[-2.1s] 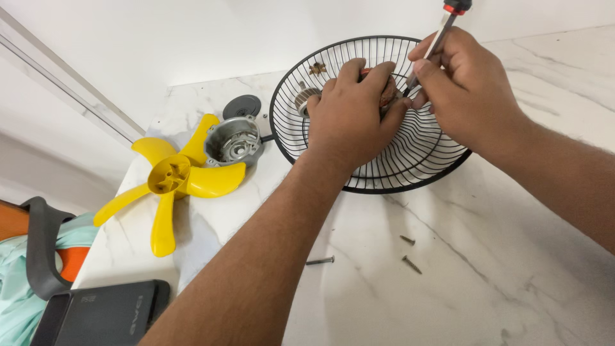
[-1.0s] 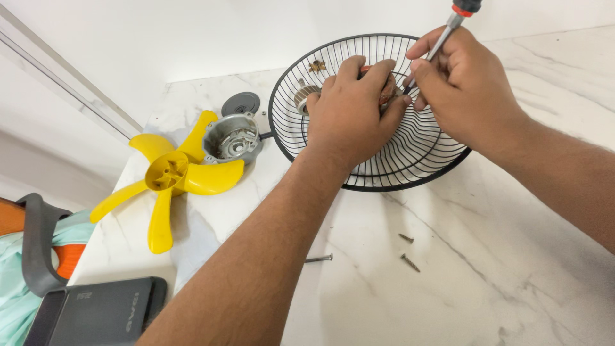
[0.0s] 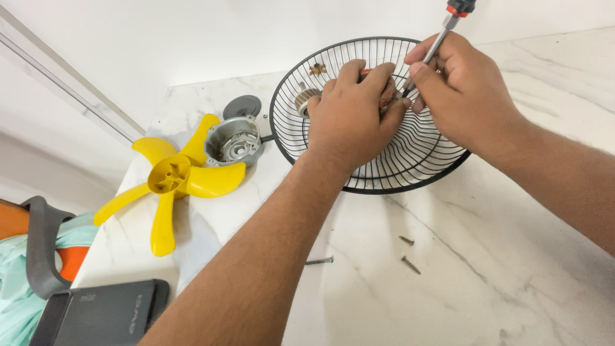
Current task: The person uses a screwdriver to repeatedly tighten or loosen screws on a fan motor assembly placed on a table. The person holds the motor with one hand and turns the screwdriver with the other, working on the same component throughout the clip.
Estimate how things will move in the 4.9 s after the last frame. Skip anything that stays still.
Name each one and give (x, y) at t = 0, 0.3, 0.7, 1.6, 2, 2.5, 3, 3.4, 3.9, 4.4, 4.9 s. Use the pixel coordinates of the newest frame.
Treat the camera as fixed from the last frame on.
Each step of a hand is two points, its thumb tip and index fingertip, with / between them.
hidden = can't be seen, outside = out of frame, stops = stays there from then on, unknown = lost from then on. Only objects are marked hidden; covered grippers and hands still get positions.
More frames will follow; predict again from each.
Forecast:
red and black screwdriver: (445, 31) (443, 31) (440, 30) (440, 29) (425, 32) (416, 35) (431, 27) (433, 31) (435, 18) (437, 12) (411, 39)
fan motor with black wire grille: (378, 105) (377, 105) (377, 105) (376, 105) (375, 106) (374, 106) (377, 106) (378, 108) (370, 101) (370, 101) (357, 115)
left hand: (402, 109)/(390, 71) (403, 109)/(389, 69) (402, 110)/(390, 71) (404, 107)/(390, 71) (403, 108)/(389, 71) (402, 109)/(389, 71) (404, 112)/(390, 71) (382, 108)/(367, 48) (296, 129)/(269, 97) (344, 216)/(334, 172) (345, 222)/(326, 195)
right hand: (419, 67)/(414, 61) (416, 70)/(412, 65) (414, 67)/(414, 64) (417, 66)/(419, 63) (410, 73)/(416, 63) (403, 77)/(407, 59) (406, 76)/(408, 72) (410, 86)/(416, 80) (413, 76)/(411, 70) (415, 65)/(409, 65) (391, 94)/(390, 96)

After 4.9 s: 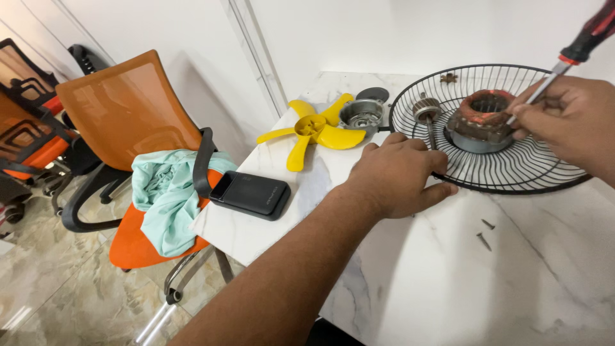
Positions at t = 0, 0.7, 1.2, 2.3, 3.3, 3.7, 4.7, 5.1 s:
red and black screwdriver: (563, 65) (536, 99) (530, 90) (531, 91) (534, 90) (518, 91) (539, 87) (532, 90)
fan motor with black wire grille: (483, 125) (474, 144) (475, 144) (485, 146) stops
left hand: (452, 194)/(439, 174) (457, 195)/(458, 140) (474, 196)/(471, 135) (493, 163)/(481, 129) (489, 163)/(477, 140) (487, 161)/(479, 129) (490, 161)/(476, 139) (486, 159)/(480, 122)
right hand: (526, 112)/(524, 114) (497, 135)/(500, 144) (481, 133)/(496, 136) (500, 121)/(504, 129) (511, 122)/(496, 129) (488, 131)/(507, 135) (517, 117)/(500, 121) (493, 124)/(507, 129)

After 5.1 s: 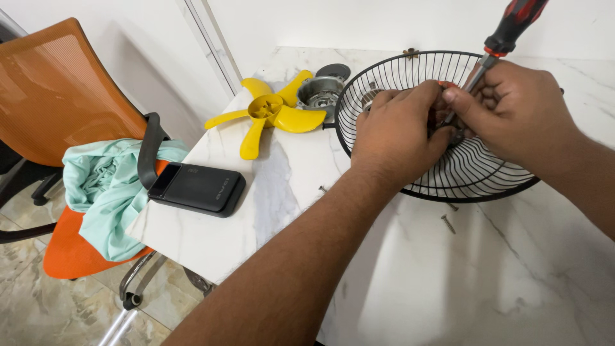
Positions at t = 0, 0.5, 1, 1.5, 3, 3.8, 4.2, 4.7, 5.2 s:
red and black screwdriver: (490, 60) (491, 59) (493, 59) (500, 58) (488, 61) (480, 51) (469, 57) (475, 60) (484, 55)
left hand: (446, 136)/(439, 96) (448, 137)/(441, 104) (446, 138)/(442, 102) (446, 136)/(439, 105) (447, 135)/(441, 99) (445, 135)/(437, 108) (445, 134)/(440, 97) (445, 134)/(436, 108) (443, 134)/(438, 104)
right hand: (452, 97)/(466, 103) (461, 95)/(463, 99) (468, 94)/(460, 100) (464, 90)/(461, 99) (455, 96)/(463, 106) (464, 91)/(456, 84) (455, 95)/(459, 92) (460, 92)/(453, 90) (461, 90)/(454, 92)

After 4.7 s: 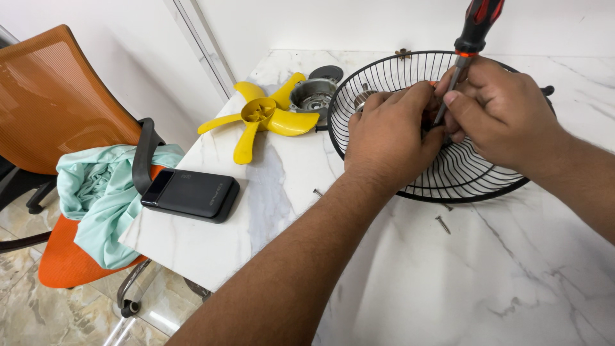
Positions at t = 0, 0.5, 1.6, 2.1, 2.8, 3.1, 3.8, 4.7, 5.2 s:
red and black screwdriver: (464, 60) (473, 55) (485, 57) (489, 53) (489, 55) (485, 54) (497, 56) (529, 32) (521, 39)
fan motor with black wire grille: (435, 119) (436, 118) (436, 118) (437, 118) (438, 119) (437, 118) (443, 114) (458, 90) (456, 92)
left hand: (437, 134)/(427, 109) (435, 135)/(428, 105) (441, 136)/(430, 107) (440, 135)/(430, 105) (439, 134)/(430, 104) (439, 135)/(429, 106) (453, 141)/(451, 77) (476, 112)/(476, 57) (475, 107)/(472, 50)
right hand: (450, 93)/(443, 90) (451, 91)/(445, 92) (460, 92)/(451, 96) (464, 85)/(450, 94) (452, 90)/(450, 95) (466, 93)/(449, 95) (466, 89)/(464, 96) (488, 67)/(486, 71) (486, 66)/(486, 68)

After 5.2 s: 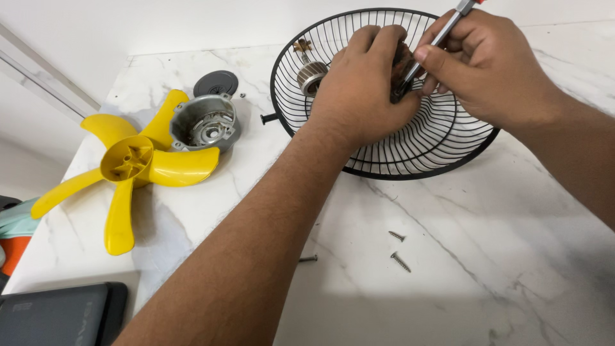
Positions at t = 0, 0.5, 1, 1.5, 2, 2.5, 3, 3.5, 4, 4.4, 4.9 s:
red and black screwdriver: (455, 17) (456, 24) (452, 55) (453, 59) (455, 58) (458, 61) (451, 66) (436, 73) (442, 61) (435, 66) (444, 71)
left hand: (410, 100)/(398, 32) (407, 99)/(398, 39) (419, 90)/(408, 45) (414, 100)/(404, 58) (428, 90)/(402, 80) (426, 90)/(402, 77) (436, 86)/(405, 70) (428, 93)/(411, 61) (407, 95)/(410, 70) (410, 94)/(410, 62) (420, 95)/(418, 53)
right hand: (421, 51)/(419, 53) (431, 48)/(432, 44) (462, 39)/(452, 61) (462, 37)/(446, 60) (490, 67)/(445, 71) (489, 64)/(444, 69) (457, 56)/(451, 68) (440, 50)/(425, 62) (448, 31)/(429, 53) (444, 43)/(430, 61) (454, 48)/(444, 58)

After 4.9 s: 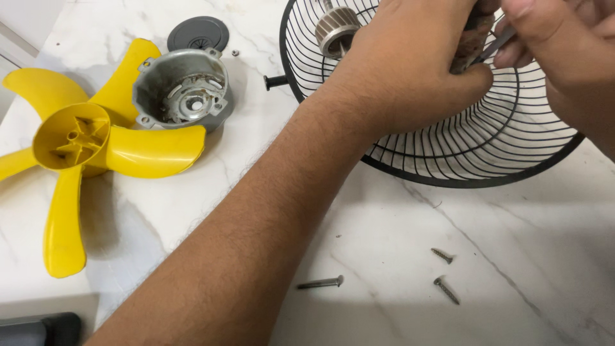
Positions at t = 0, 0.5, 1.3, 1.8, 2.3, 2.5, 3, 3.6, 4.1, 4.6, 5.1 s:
red and black screwdriver: (500, 40) (514, 35) outside outside outside outside outside outside outside outside outside
fan motor with black wire grille: (441, 58) (449, 57) (454, 49) (449, 53) (447, 56) (445, 54) (437, 53) (435, 57) (434, 57) (430, 56) (425, 56)
left hand: (479, 71)/(488, 11) (478, 69)/(486, 17) (481, 68)/(493, 6) (475, 74)/(484, 16) (473, 80)/(481, 16) (468, 84)/(478, 18) (465, 86)/(466, 26) (445, 80)/(462, 4) (448, 73)/(451, 8) (451, 71)/(442, 13) (453, 70)/outside
right hand: (522, 8)/(500, 23) (521, 5)/(490, 46) (517, 6)/outside outside outside (565, 7)/outside (586, 3)/outside outside outside outside outside

